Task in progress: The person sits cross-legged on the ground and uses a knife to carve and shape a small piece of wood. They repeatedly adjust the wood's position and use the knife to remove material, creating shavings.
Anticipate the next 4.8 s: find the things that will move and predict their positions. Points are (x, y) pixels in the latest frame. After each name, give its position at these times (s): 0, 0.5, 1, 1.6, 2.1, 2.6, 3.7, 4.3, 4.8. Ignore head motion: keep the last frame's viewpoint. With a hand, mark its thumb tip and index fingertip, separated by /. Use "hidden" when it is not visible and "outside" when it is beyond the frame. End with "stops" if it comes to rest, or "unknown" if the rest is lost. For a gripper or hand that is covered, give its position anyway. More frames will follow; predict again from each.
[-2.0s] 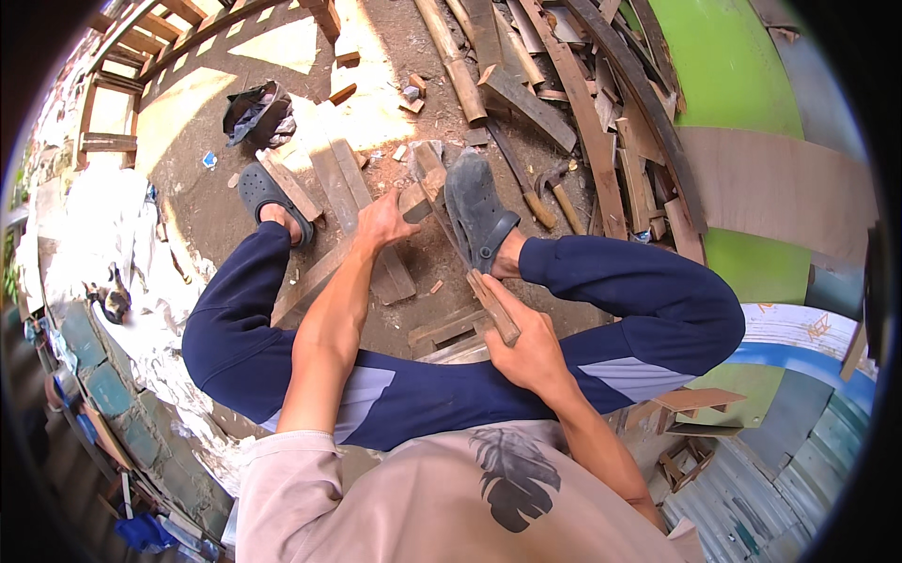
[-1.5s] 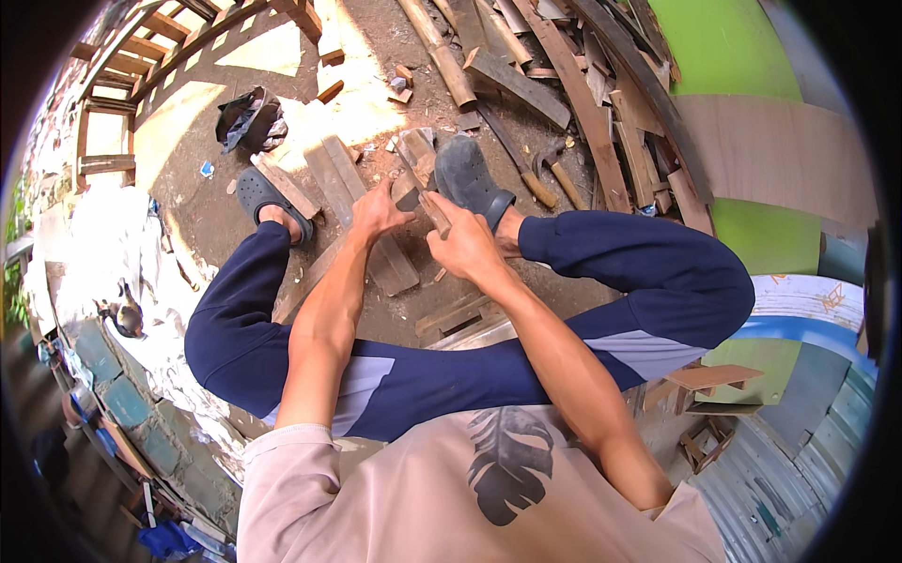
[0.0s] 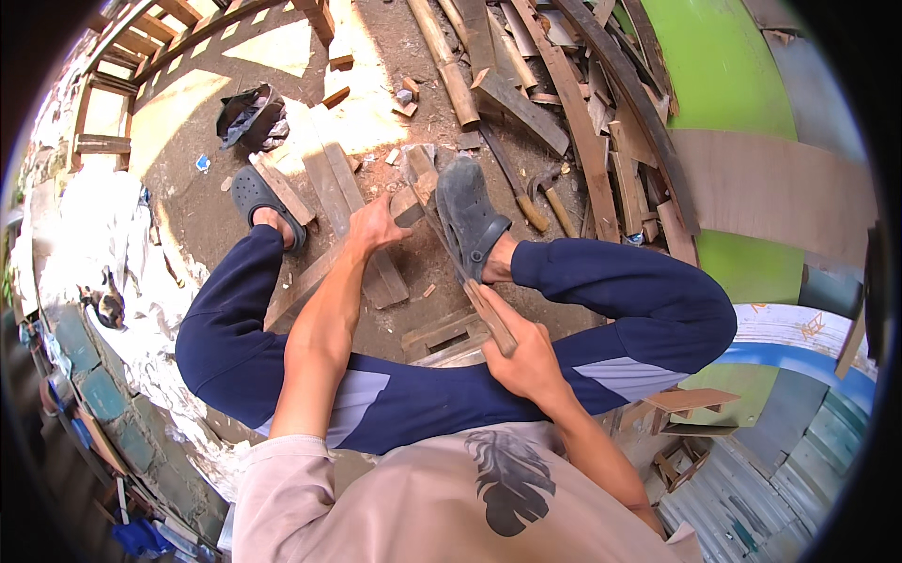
hand saw with wooden handle: (461, 270) (435, 213) (446, 255) (436, 217) (458, 276) (443, 236) (431, 213) (500, 323) (546, 295)
right hand: (468, 314)/(468, 263) (451, 273)/(450, 228) (471, 314)/(467, 260) (452, 273)/(453, 227) (477, 326)/(472, 269) (466, 281)/(464, 234) (449, 274)/(449, 228) (533, 394)/(533, 335) (567, 374)/(579, 322)

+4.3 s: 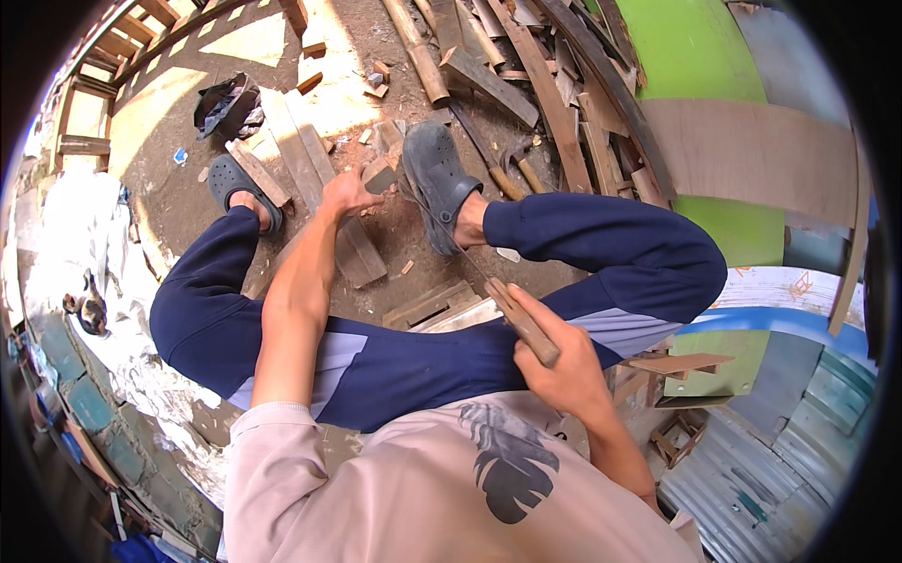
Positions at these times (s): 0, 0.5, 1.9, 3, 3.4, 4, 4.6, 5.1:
long wooden beam: (313, 228) (314, 221) (315, 233) (327, 228) (334, 231) (339, 238) (354, 263) (355, 260)
hand saw with wooden handle: (479, 270) (524, 236) (451, 229) (425, 214) (429, 216) (453, 165) (488, 165) (486, 169)
left hand: (379, 199)/(358, 170) (385, 195)/(369, 173) (402, 193)/(368, 171) (397, 198)/(369, 174) (396, 194)/(374, 172) (418, 202)/(378, 183) (419, 232)/(401, 208) (418, 232)/(401, 207)
right hand: (521, 343)/(514, 281) (554, 317)/(561, 261) (490, 294)/(486, 241) (442, 259)/(439, 209) (457, 261)/(455, 216) (488, 232)/(496, 184) (521, 212)/(526, 179) (516, 216)/(521, 183)

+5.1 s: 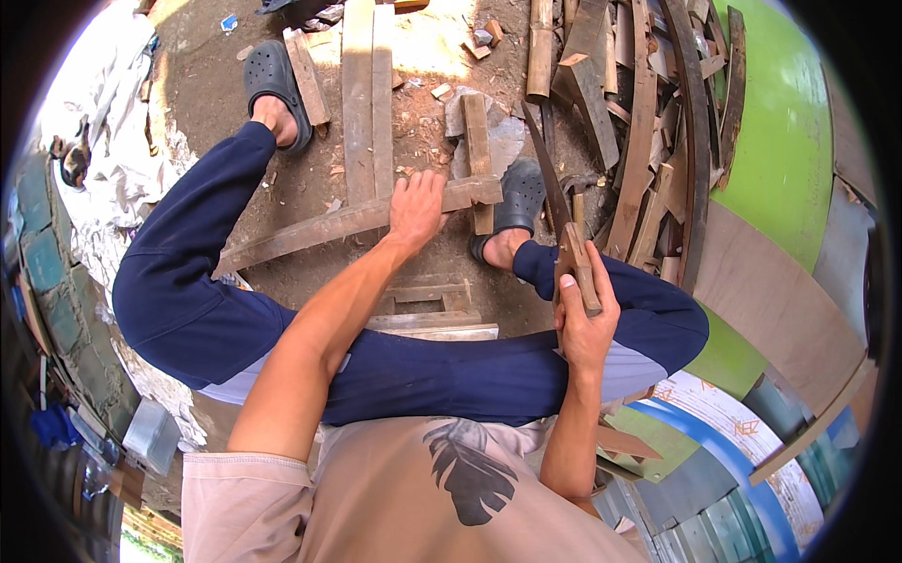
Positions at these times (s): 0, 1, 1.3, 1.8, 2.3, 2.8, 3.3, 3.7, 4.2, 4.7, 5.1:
long wooden beam: (366, 217) (342, 201) (323, 198) (310, 205) (309, 202) (321, 196) (324, 206) (322, 163) (343, 174) (339, 177) (342, 190)
hand saw with wooden handle: (560, 211) (507, 108) (486, 99) (490, 90) stops
left hand: (444, 216)/(439, 183) (439, 187)/(418, 157) (419, 178)/(402, 148) (430, 177)/(405, 138) (433, 179)/(404, 134) (441, 183)/(414, 137) (448, 203)/(437, 142) (426, 150)/(419, 96) (438, 155)/(419, 121) (414, 170)/(395, 136) (392, 184)/(387, 149)
right hand: (565, 277)/(584, 242) (528, 177)/(519, 140) (494, 177)/(493, 140) (487, 128)/(479, 127) (495, 138)/(487, 141) (498, 143)/(493, 154) (509, 157)/(506, 143) (543, 173)/(557, 174) (535, 199)/(553, 196) (554, 211)/(574, 216) (570, 213)/(587, 210)

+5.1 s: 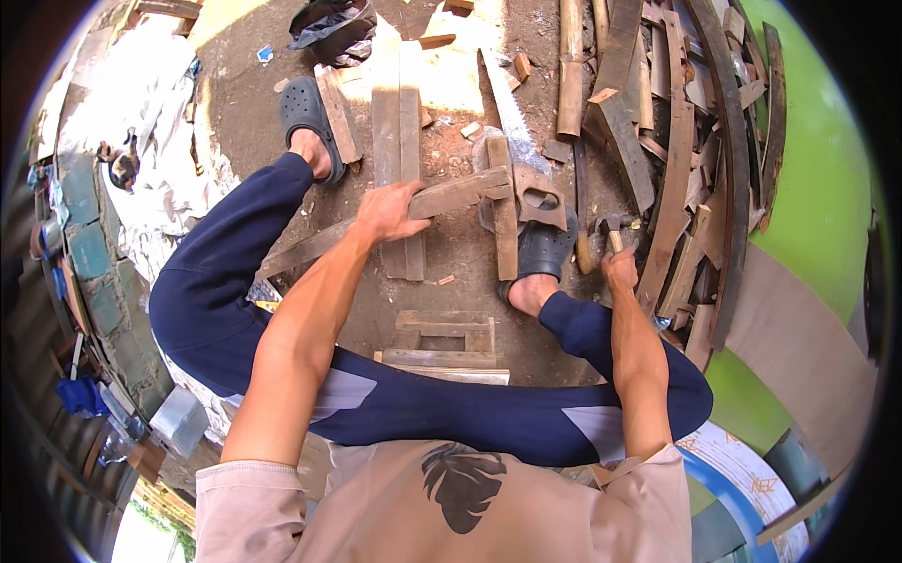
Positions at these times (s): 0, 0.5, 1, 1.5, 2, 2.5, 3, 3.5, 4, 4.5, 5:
long wooden beam: (374, 225) (379, 221) (398, 216) (415, 218) (419, 223) (422, 219) (426, 216) (441, 189) (427, 189) (413, 200) (390, 204)
claw hammer: (616, 242) (629, 221) (589, 267) (592, 263) (624, 280) (606, 270) (593, 264) (632, 235) (628, 264) (611, 273) (611, 273)
left hand: (422, 222)/(419, 186) (421, 223)/(416, 188) (463, 217)/(443, 185) (476, 222)/(458, 186) (456, 229)/(439, 203) (455, 227)/(441, 200) (457, 228)/(439, 200) (453, 195)/(428, 184) (439, 171)/(412, 181) (431, 170)/(403, 191) (438, 184)/(400, 192)
right hand: (606, 253)/(624, 251) (625, 224)/(638, 230) (588, 239)/(590, 251) (567, 246)/(574, 249) (578, 245)/(580, 253) (570, 247)/(575, 246) (569, 248)/(573, 250) (595, 225)/(594, 235) (621, 260)/(623, 260) (573, 244)/(574, 248) (575, 245)/(579, 248)

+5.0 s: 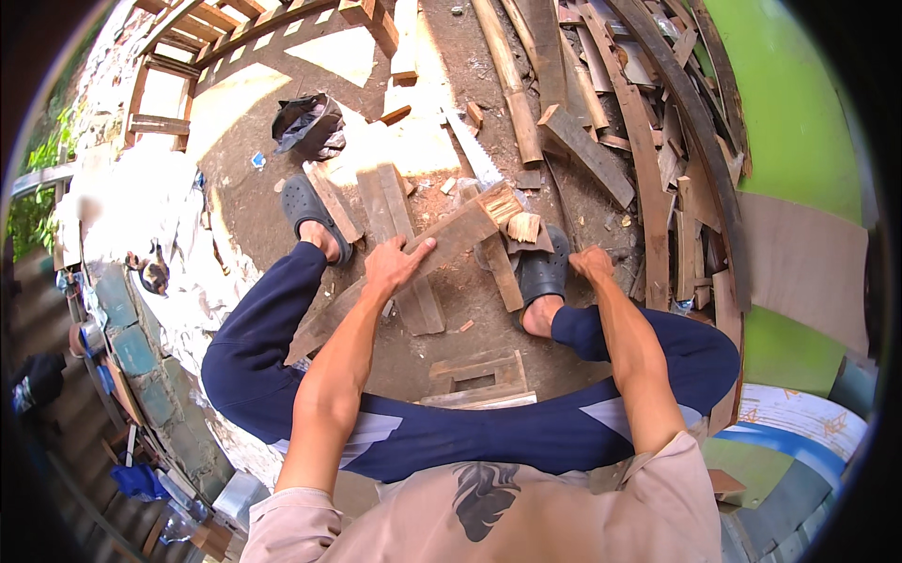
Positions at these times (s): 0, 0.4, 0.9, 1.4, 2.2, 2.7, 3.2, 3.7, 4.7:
long wooden beam: (397, 267) (435, 259) (432, 256) (420, 268) (406, 266) stops
machete with wooden handle: (562, 211) (591, 196) (575, 188) (537, 165) (491, 215) (490, 209) (488, 201) (511, 189) (541, 189)
left hand: (433, 240)/(405, 255) (440, 233)/(420, 253) (432, 229)/(423, 255) (435, 241)/(414, 256) (462, 253)/(443, 219) (458, 254)/(441, 221) (459, 254)/(442, 221) (459, 254)/(442, 222) (476, 231)/(452, 210)
right hand: (579, 261)/(584, 262) (611, 233)/(623, 238) (537, 234)/(550, 234) (521, 221)/(527, 207) (518, 273)/(529, 268) (509, 273)/(517, 268) (509, 272)/(516, 268) (518, 261)/(522, 261) (530, 229)/(549, 218)

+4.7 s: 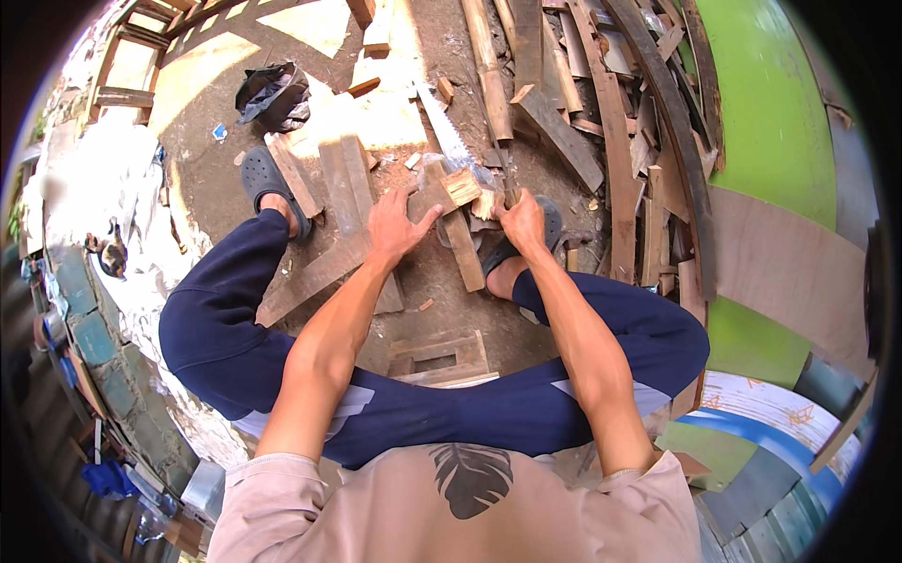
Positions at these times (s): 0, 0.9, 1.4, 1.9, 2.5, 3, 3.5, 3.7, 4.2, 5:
long wooden beam: (361, 246) (369, 232) (368, 238) (367, 232) (368, 230) (362, 236) (363, 251) (362, 256) (365, 270) (352, 255)
machete with wooden handle: (507, 169) (542, 101) (574, 162) (546, 154) (512, 176) (502, 196) (488, 210) (491, 207) (521, 170) (480, 122)
small split wood chunk: (486, 205) (508, 153) (522, 178) stops
left hand: (437, 210)/(413, 187) (425, 152)/(423, 158) (451, 186)/(446, 182) (451, 177)/(442, 171) (432, 226)/(400, 181) (429, 222)/(406, 187) (441, 232)/(405, 201) (443, 242)/(410, 203) (431, 249)/(407, 224) (376, 236)/(360, 219)
right hand: (492, 209)/(513, 198) (523, 162)/(541, 155) (577, 245)/(587, 241) (544, 230)/(559, 228) (520, 238)/(536, 239) (504, 241)/(513, 252) (494, 259)/(505, 267) (498, 260)/(508, 264) (501, 226)/(511, 230) (449, 209)/(460, 196)

